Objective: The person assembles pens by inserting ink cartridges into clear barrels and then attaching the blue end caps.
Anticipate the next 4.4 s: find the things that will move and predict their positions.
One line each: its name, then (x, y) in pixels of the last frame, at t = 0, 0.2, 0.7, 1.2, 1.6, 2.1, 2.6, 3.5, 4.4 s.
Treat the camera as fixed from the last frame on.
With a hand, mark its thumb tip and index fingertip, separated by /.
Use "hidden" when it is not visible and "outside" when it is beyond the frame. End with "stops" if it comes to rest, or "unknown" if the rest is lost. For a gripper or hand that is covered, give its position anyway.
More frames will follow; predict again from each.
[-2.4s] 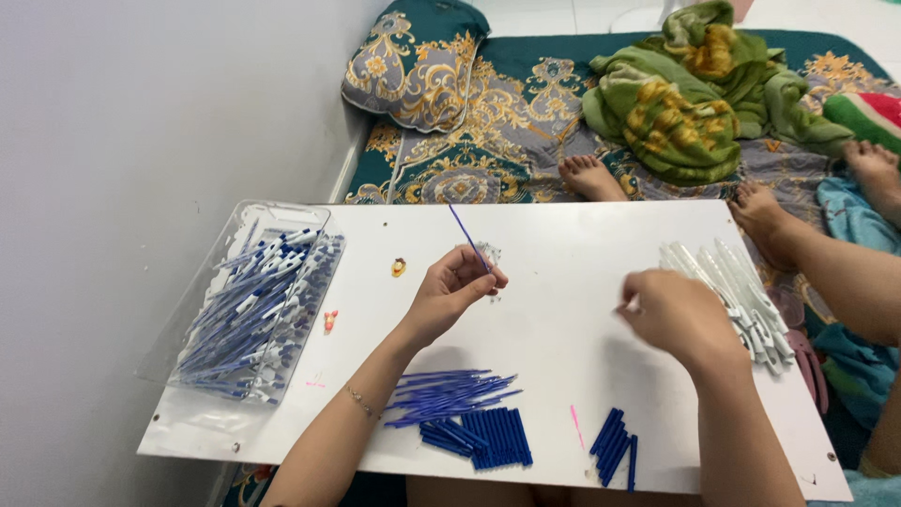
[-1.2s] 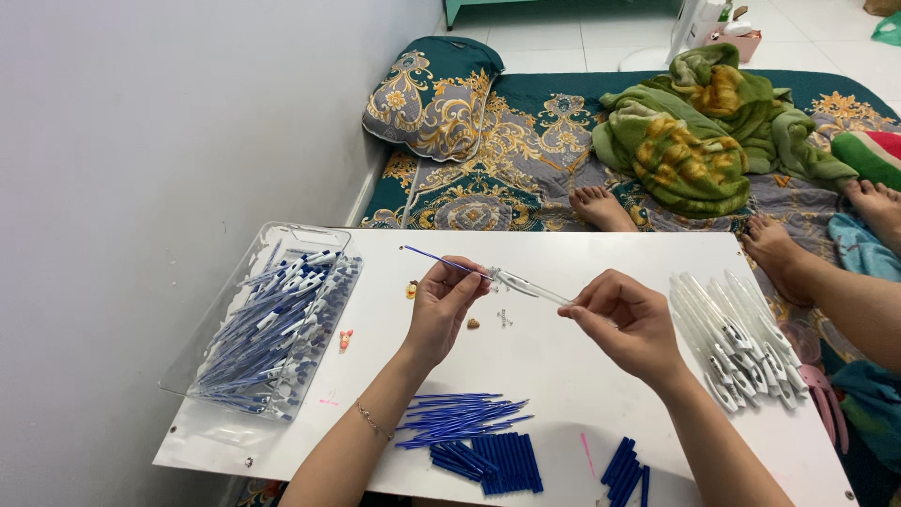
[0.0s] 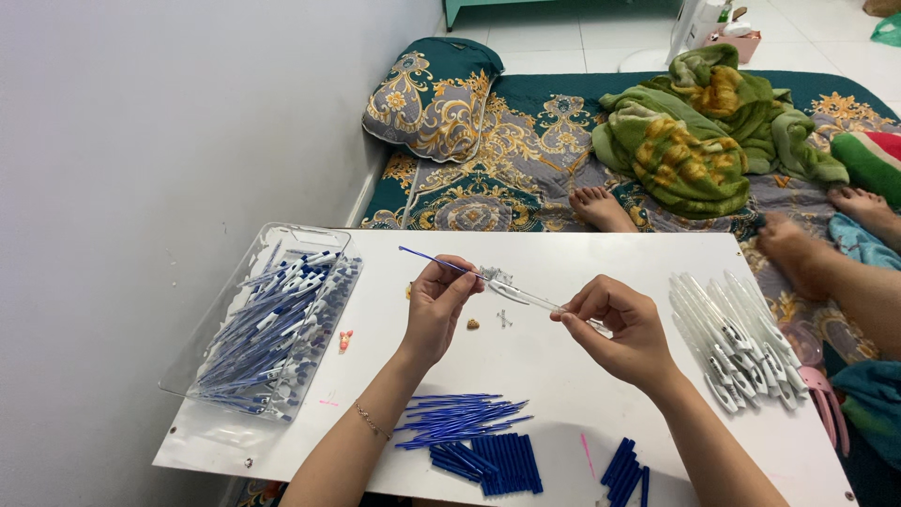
blue ink cartridge: (446, 263) (448, 264) (456, 262) (481, 286) (491, 302) hidden hidden hidden hidden
clear pen barrel with white clip: (532, 299) (532, 300) (513, 309) (488, 299) (488, 297) (487, 284) (503, 309) (513, 318) (512, 322)
blue end cap: (534, 462) (534, 462) (534, 462) (534, 462) (536, 462) (540, 451) (557, 304) (541, 317) (547, 318)
left hand: (471, 275)/(471, 269) (477, 278)/(475, 273) (484, 282)/(489, 272) (483, 280)/(488, 261) (483, 282)/(486, 265) (486, 283)/(502, 269) (516, 313)/(527, 300) (524, 322)/(536, 310) (516, 323)/(534, 312)
right hand: (562, 319)/(578, 327) (561, 320)/(577, 329) (535, 336)/(534, 311) (528, 407)/(529, 405) (544, 453)/(531, 449) (555, 443)/(549, 443) (573, 309)/(569, 300) (553, 315)/(540, 315) (553, 317)/(544, 318)

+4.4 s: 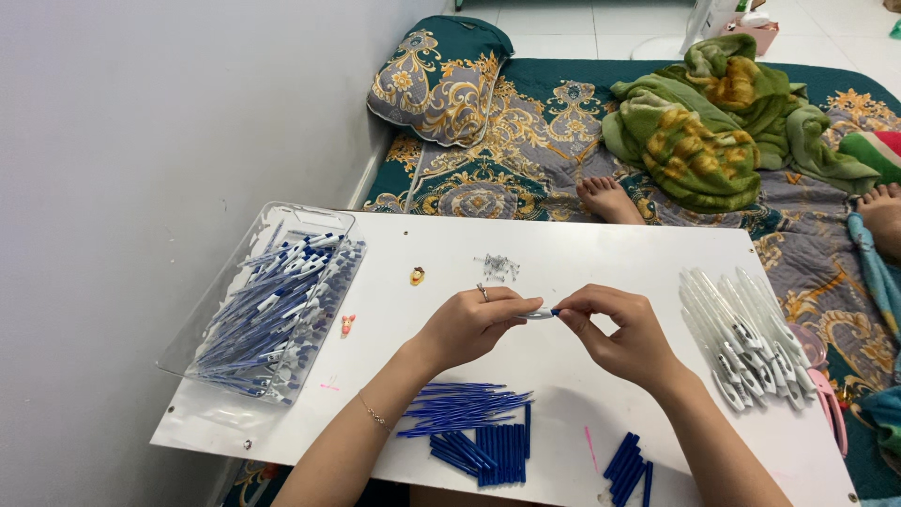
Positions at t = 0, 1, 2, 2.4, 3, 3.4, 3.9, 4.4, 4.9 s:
clear pen barrel with white clip: (518, 314) (399, 235) hidden hidden hidden hidden hidden hidden hidden
blue end cap: (555, 311) (444, 232) hidden hidden hidden hidden hidden hidden hidden
blue ink cartridge: hidden hidden (469, 391) (510, 368) (580, 298) (567, 311) (564, 318) (549, 297) (541, 291)
left hand: (522, 315)/(541, 304) (392, 252)/(417, 223) (495, 311)/(504, 313) (496, 305)/(498, 302) (505, 290)/(506, 291) (509, 293)/(517, 299) (518, 302)/(520, 314) (525, 310)/(527, 309) (522, 307)/(522, 306)
right hand: (562, 310)/(552, 311) (560, 314)/(554, 285) (509, 398)/(503, 397) (527, 366)/(517, 365) (615, 280)/(619, 275) (560, 312)/(572, 274) (551, 315)/(543, 300) (612, 274)/(616, 266) (683, 329)/(677, 326)

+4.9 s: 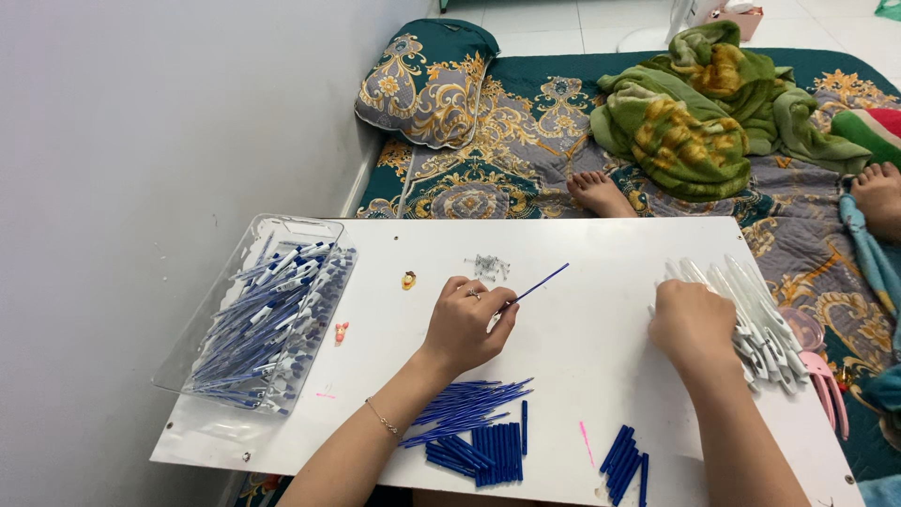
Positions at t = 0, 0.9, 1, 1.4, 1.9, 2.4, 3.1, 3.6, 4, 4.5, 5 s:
blue ink cartridge: (532, 289) (424, 250) (424, 249) (429, 251) (421, 251) (437, 246) (480, 299) hidden hidden hidden hidden
clear pen barrel with white clip: hidden (505, 299) (504, 299) (501, 302) (507, 302) (504, 298) (477, 290) (478, 287) (496, 296) (503, 305) (508, 309)
blue end cap: (524, 427) (524, 427) (524, 427) (524, 427) (524, 427) (524, 427) (524, 427) (537, 424) (571, 287) (559, 297) (546, 304)
left hand: (514, 306)/(513, 304) (440, 257)/(448, 257) (441, 258)/(450, 259) (447, 262)/(457, 262) (437, 259)/(446, 258) (453, 264)/(469, 260) (466, 269)/(485, 262) (475, 279)/(492, 270) (501, 293)/(520, 288) (508, 302)/(522, 299) (508, 306)/(526, 302)
right hand: (677, 319)/(671, 317) (546, 324)/(561, 350) (545, 324)/(562, 350) (541, 328)/(557, 354) (548, 326)/(564, 356) (543, 325)/(558, 352) (565, 392)/(557, 385) (545, 427)/(536, 427) (572, 295)/(568, 286) (567, 295)/(557, 291) (565, 301)/(549, 306)

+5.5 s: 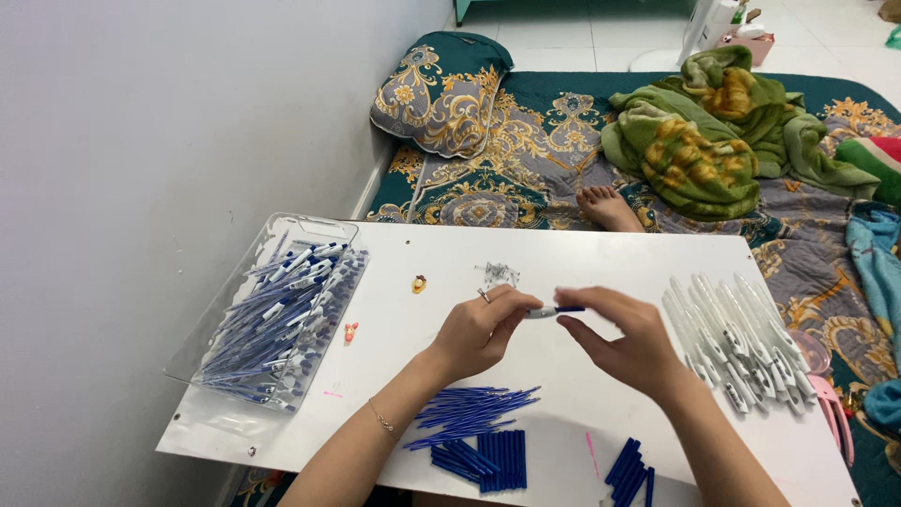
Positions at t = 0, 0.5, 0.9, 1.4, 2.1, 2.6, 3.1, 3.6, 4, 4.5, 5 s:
clear pen barrel with white clip: (520, 313) (523, 316) (532, 318) (512, 290) hidden hidden hidden hidden hidden hidden hidden
blue end cap: (569, 308) (574, 301) (570, 304) (551, 285) hidden hidden hidden hidden hidden hidden hidden
blue ink cartridge: hidden hidden hidden hidden hidden (465, 390) (539, 292) (587, 332) (559, 319) (673, 272) (642, 287)
small metal spring: hidden hidden hidden hidden (501, 316) (496, 307) (492, 299) (488, 291) (528, 308) (605, 297) (567, 304)
left hand: (521, 310)/(538, 307) (524, 311)/(548, 304) (523, 314)/(552, 305) (493, 295)/(531, 279) (325, 245)/(325, 232) (496, 316)/(494, 318) (498, 292)/(499, 292) (510, 289)/(510, 288) (526, 305)/(526, 305) (510, 317)/(515, 313) (534, 326)/(534, 309)
right hand: (563, 315)/(553, 299) (580, 305)/(569, 310) (569, 306)/(557, 291) (570, 306)/(559, 266) (535, 349)/(527, 337) (509, 398)/(498, 395) (584, 304)/(583, 303) (587, 291)/(597, 285) (540, 320)/(533, 306) (667, 272)/(653, 263) (560, 321)/(552, 319)

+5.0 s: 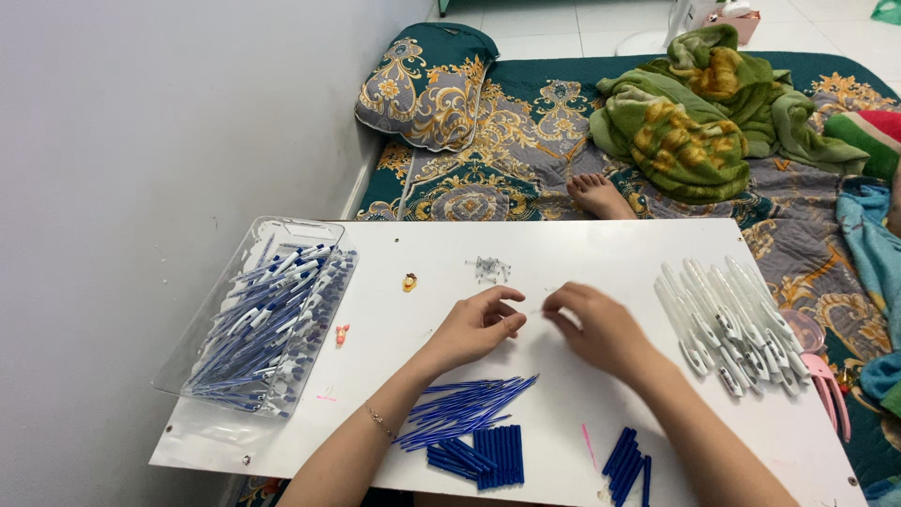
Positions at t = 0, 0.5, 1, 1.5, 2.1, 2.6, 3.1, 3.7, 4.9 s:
blue ink cartridge: (632, 274) (599, 291) (566, 309) (560, 308) (488, 258) (476, 254) (441, 248) (450, 250) (476, 256)
clear pen barrel with white clip: hidden hidden hidden hidden hidden (613, 315) (527, 293) (525, 294) (506, 309)
small metal spring: (559, 294) (521, 302) (516, 307) hidden hidden hidden hidden hidden hidden
left hand: (525, 318)/(525, 301) (505, 307)/(510, 300) (509, 309)/(512, 302) (519, 324)/(522, 312) (498, 284)/(505, 281) (496, 282)/(494, 268) (472, 264)/(470, 261) (477, 268)/(480, 267) (492, 285)/(502, 268)
right hand: (551, 312)/(543, 310) (548, 311)/(539, 304) (548, 314)/(536, 310) (545, 311)/(527, 306) (659, 305)/(673, 310) (607, 293)/(613, 285) (569, 318)/(574, 329) (564, 321)/(568, 333) (517, 337)/(515, 339)

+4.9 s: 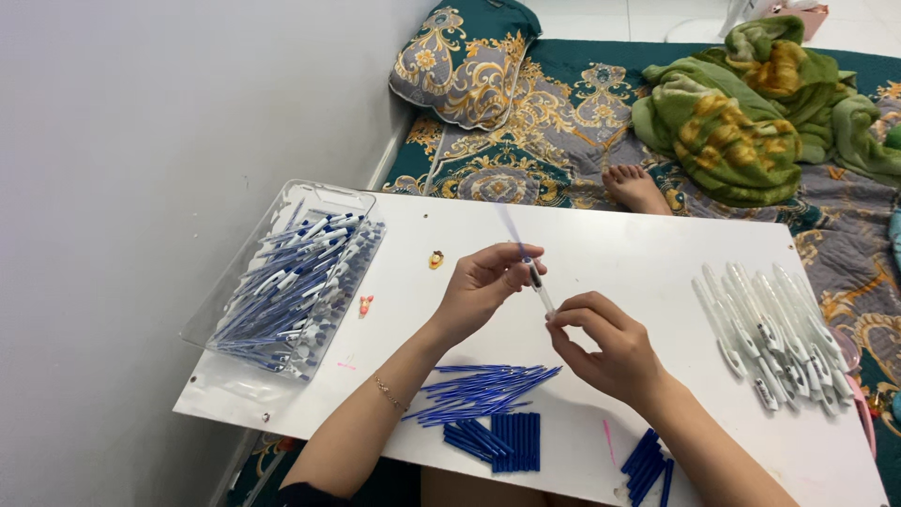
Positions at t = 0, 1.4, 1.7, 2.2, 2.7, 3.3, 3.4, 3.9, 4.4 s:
blue ink cartridge: (517, 237) (517, 289) (510, 286) (498, 280) (486, 273) (483, 278) (483, 279) (542, 291) (543, 289)
clear pen barrel with white clip: (542, 293) (513, 282) (519, 278) (530, 302) (508, 287) (512, 292) (513, 294) (548, 292) (549, 291)
blue end cap: (538, 441) (569, 417) (593, 304) (588, 303) (560, 316) (558, 311) (560, 314) (605, 300) (604, 295)
left hand: (531, 267)/(541, 252) (501, 254)/(510, 240) (548, 293)/(545, 268) (559, 304)/(566, 295) (545, 299)/(548, 296) (547, 306)/(532, 295) (550, 309)/(533, 298) (543, 286)/(537, 282) (539, 283)/(538, 284)
right hand: (550, 323)/(550, 324) (581, 412)/(581, 413) (604, 315)/(600, 303) (597, 308)/(588, 298) (584, 327)/(573, 327) (576, 320)/(564, 314) (565, 319)/(558, 307) (604, 301)/(596, 282) (613, 301)/(595, 279)

